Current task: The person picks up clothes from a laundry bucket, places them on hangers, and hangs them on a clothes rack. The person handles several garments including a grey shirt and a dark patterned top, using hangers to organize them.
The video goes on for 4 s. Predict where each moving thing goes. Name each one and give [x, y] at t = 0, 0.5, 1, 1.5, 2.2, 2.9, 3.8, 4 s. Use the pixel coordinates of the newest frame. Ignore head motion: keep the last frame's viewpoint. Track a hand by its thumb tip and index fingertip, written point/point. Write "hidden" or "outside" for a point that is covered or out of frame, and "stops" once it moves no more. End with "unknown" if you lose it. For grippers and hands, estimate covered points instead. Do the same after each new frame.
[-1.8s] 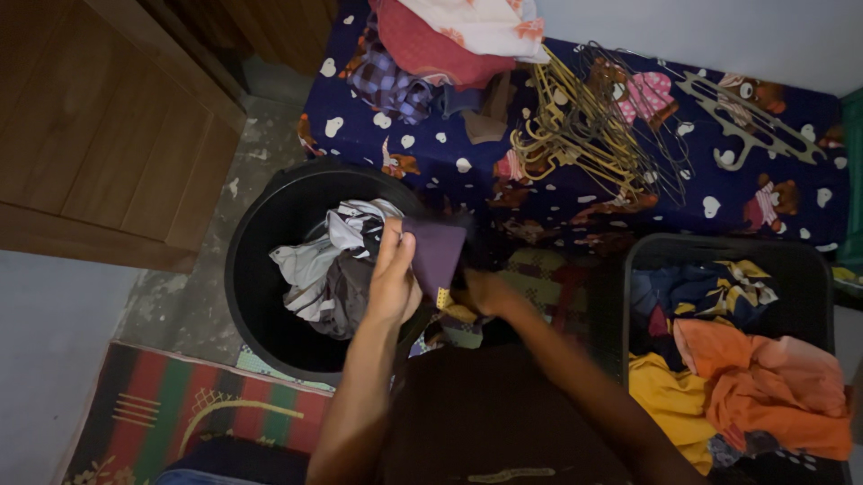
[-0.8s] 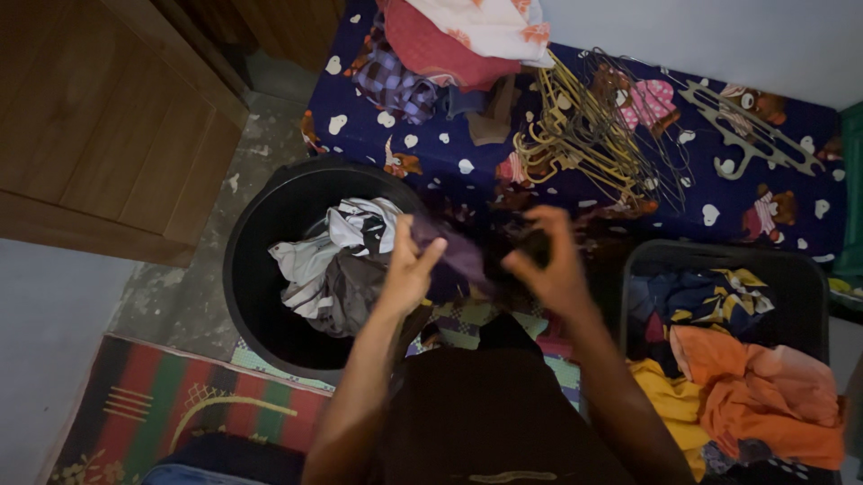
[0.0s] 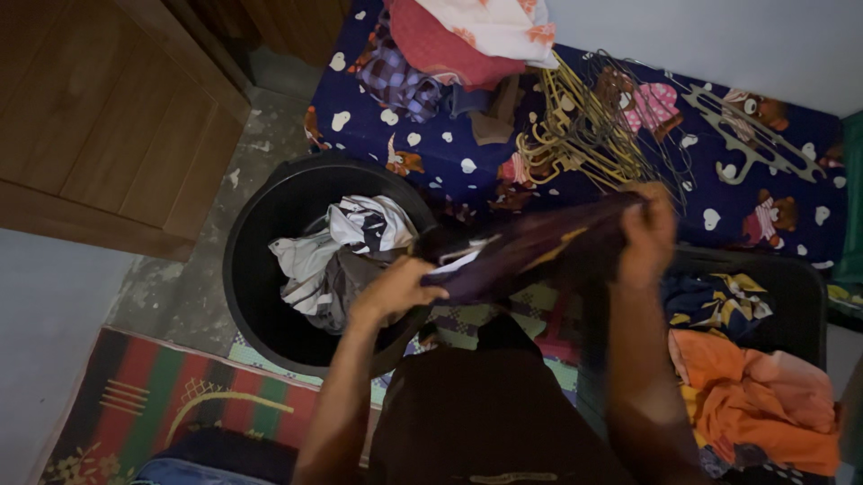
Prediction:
dark purple sports jersey: [526, 249] [446, 264] [450, 237] [437, 241] [456, 258] [440, 248] [442, 278] [457, 298]
left hand: [448, 295]/[445, 289] [426, 232]/[440, 223] [437, 262]/[412, 214] [440, 229]/[422, 200] [482, 278]/[448, 220] [378, 223]/[373, 209] [434, 276]/[461, 263] [445, 301]/[469, 297]
right hand: [632, 207]/[634, 188] [519, 238]/[518, 225] [502, 229]/[496, 228] [460, 287]/[450, 277] [456, 298]/[451, 274] [558, 249]/[555, 235] [520, 240]/[513, 229] [477, 277]/[461, 255]

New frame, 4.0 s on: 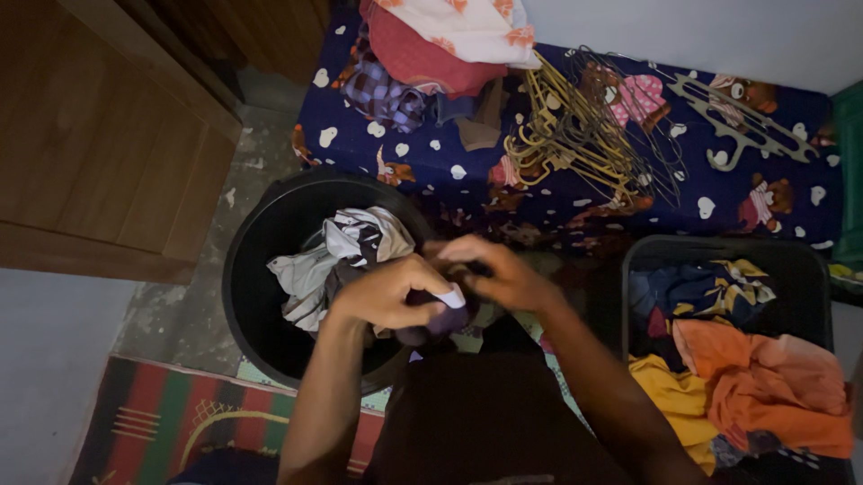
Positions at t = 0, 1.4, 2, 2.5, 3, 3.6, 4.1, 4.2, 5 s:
dark purple sports jersey: [445, 307] [456, 266] [435, 256] [464, 260] [490, 247] [523, 256] [508, 278] [503, 283] [479, 273]
left hand: [432, 312]/[456, 306] [401, 240]/[379, 242] [351, 202]/[359, 189] [413, 216]/[413, 202] [424, 188]/[410, 181] [468, 214]/[465, 203] [457, 254]/[455, 240] [454, 258]/[451, 248] [447, 273]/[450, 261]
right hand: [463, 283]/[444, 263] [528, 235]/[530, 218] [534, 224]/[521, 213] [550, 235]/[545, 218] [598, 225]/[612, 217] [601, 262]/[621, 258] [558, 287]/[569, 272] [554, 281]/[566, 271] [607, 210]/[611, 197]

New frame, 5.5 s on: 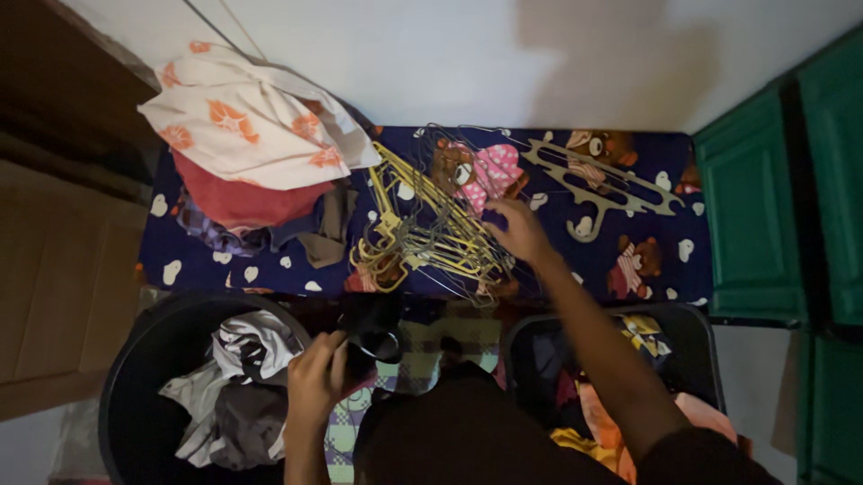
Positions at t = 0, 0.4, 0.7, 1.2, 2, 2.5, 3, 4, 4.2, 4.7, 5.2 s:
dark purple sports jersey: [369, 337] [382, 345] [383, 347] [369, 334] [355, 348] [354, 341] [418, 298] [470, 294] [461, 296] [435, 318] [358, 306]
dark wire hanger: hidden [507, 187] [516, 161] [535, 181] [537, 125] [618, 105] [607, 108] [598, 148] [606, 121] [603, 115] [587, 221]
left hand: [343, 345]/[341, 336] [346, 344]/[343, 336] [349, 342]/[346, 335] [340, 335]/[336, 330] [321, 334]/[316, 327] [322, 333]/[316, 324] [447, 244]/[450, 245] [487, 228]/[502, 207] [487, 232]/[502, 207] [445, 257]/[432, 242] [346, 278]/[341, 267]
right hand: [485, 225]/[487, 206] [482, 205]/[479, 192] [516, 161]/[518, 164] [565, 165]/[556, 168] [601, 146]/[594, 145] [673, 146]/[670, 141] [675, 159]/[655, 149] [628, 153]/[637, 131] [636, 155]/[642, 129] [664, 159]/[662, 116] [590, 229]/[579, 194]

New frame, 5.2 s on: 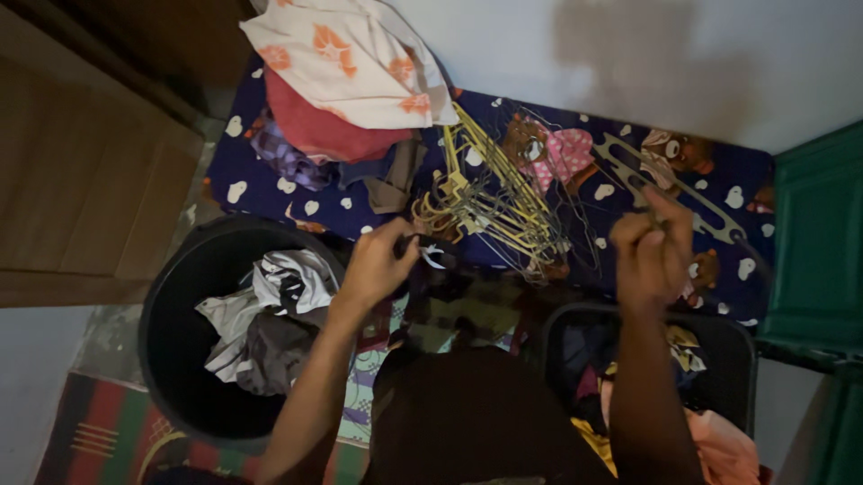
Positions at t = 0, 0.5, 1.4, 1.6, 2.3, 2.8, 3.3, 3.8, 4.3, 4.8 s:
dark purple sports jersey: [421, 269] [396, 268] [432, 280] [430, 280] [411, 272] [473, 266] [473, 267] [477, 272] [472, 276] [421, 273]
dark wire hanger: [654, 222] [604, 259] [529, 255] [541, 254] [508, 247] [548, 247] [553, 252] [553, 255] [531, 252] [455, 257]
left hand: [416, 241]/[413, 231] [377, 222]/[370, 217] [434, 234]/[433, 225] [431, 237]/[429, 226] [509, 272]/[511, 256] [414, 263]/[417, 250] [419, 281]/[417, 235] [419, 268]/[420, 255] [434, 266]/[434, 248] [375, 251]/[370, 245]
right hand: [657, 228]/[649, 197] [601, 252]/[604, 251] [543, 258]/[544, 254] [555, 257]/[555, 255] [508, 263]/[512, 261] [543, 259]/[552, 264] [549, 260]/[556, 259] [548, 260]/[554, 256] [520, 264]/[525, 258] [583, 236]/[565, 227]

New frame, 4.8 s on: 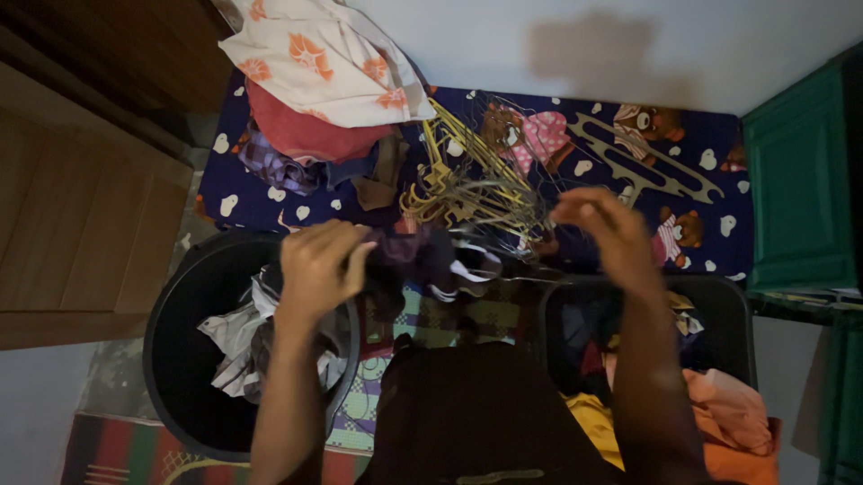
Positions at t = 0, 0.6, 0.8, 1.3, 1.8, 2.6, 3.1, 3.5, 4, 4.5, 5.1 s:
dark purple sports jersey: [418, 259] [401, 253] [407, 253] [412, 260] [428, 252] [444, 257] [448, 255] [442, 252] [454, 250] [461, 249] [464, 250]
dark wire hanger: [452, 240] [422, 227] [417, 223] [387, 205] [386, 197] [447, 221] [454, 215] [458, 209] [478, 198] stops
left hand: [371, 240]/[364, 233] [342, 228]/[338, 226] [341, 228]/[338, 223] [319, 226]/[317, 217] [310, 224]/[309, 212] [347, 238]/[346, 227] [360, 230]/[362, 221] [367, 228]/[369, 220] [341, 227]/[335, 202] [360, 218]/[356, 204] [359, 213]/[359, 207]
right hand: [580, 211]/[562, 204] [479, 304]/[470, 267] [472, 312]/[457, 275] [497, 281]/[496, 253] [543, 264]/[539, 244] [557, 258]/[551, 243] [534, 253]/[537, 225] [532, 256]/[523, 243] [562, 230]/[557, 229] [576, 223]/[569, 193] [570, 224]/[575, 214]

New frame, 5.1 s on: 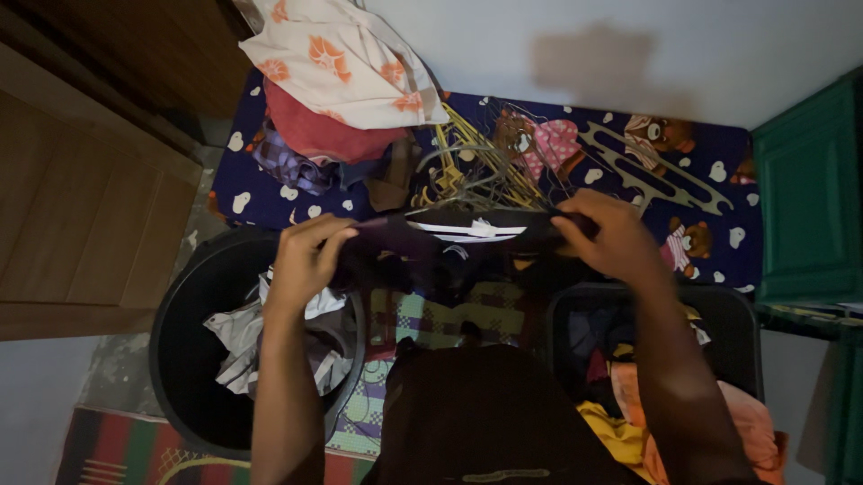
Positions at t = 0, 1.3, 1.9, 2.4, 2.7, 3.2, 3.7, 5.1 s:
dark purple sports jersey: [456, 256] [450, 269] [447, 272] [443, 270] [444, 267] [459, 260] [455, 257] [447, 266]
dark wire hanger: [461, 206] [464, 207] [441, 216] [440, 215] [443, 213] [480, 205] [471, 204] [437, 213]
left hand: [352, 229]/[351, 224] [366, 243]/[360, 227] [355, 244]/[349, 235] [348, 242]/[341, 233] [349, 240]/[342, 231] [347, 232]/[350, 221] [336, 225]/[342, 226] [337, 245]/[332, 234]
right hand: [555, 221]/[559, 211] [546, 218]/[545, 212] [567, 231]/[563, 216] [548, 248]/[543, 215] [546, 234]/[541, 215] [573, 221]/[574, 211] [572, 220]/[571, 207] [569, 220]/[561, 195]

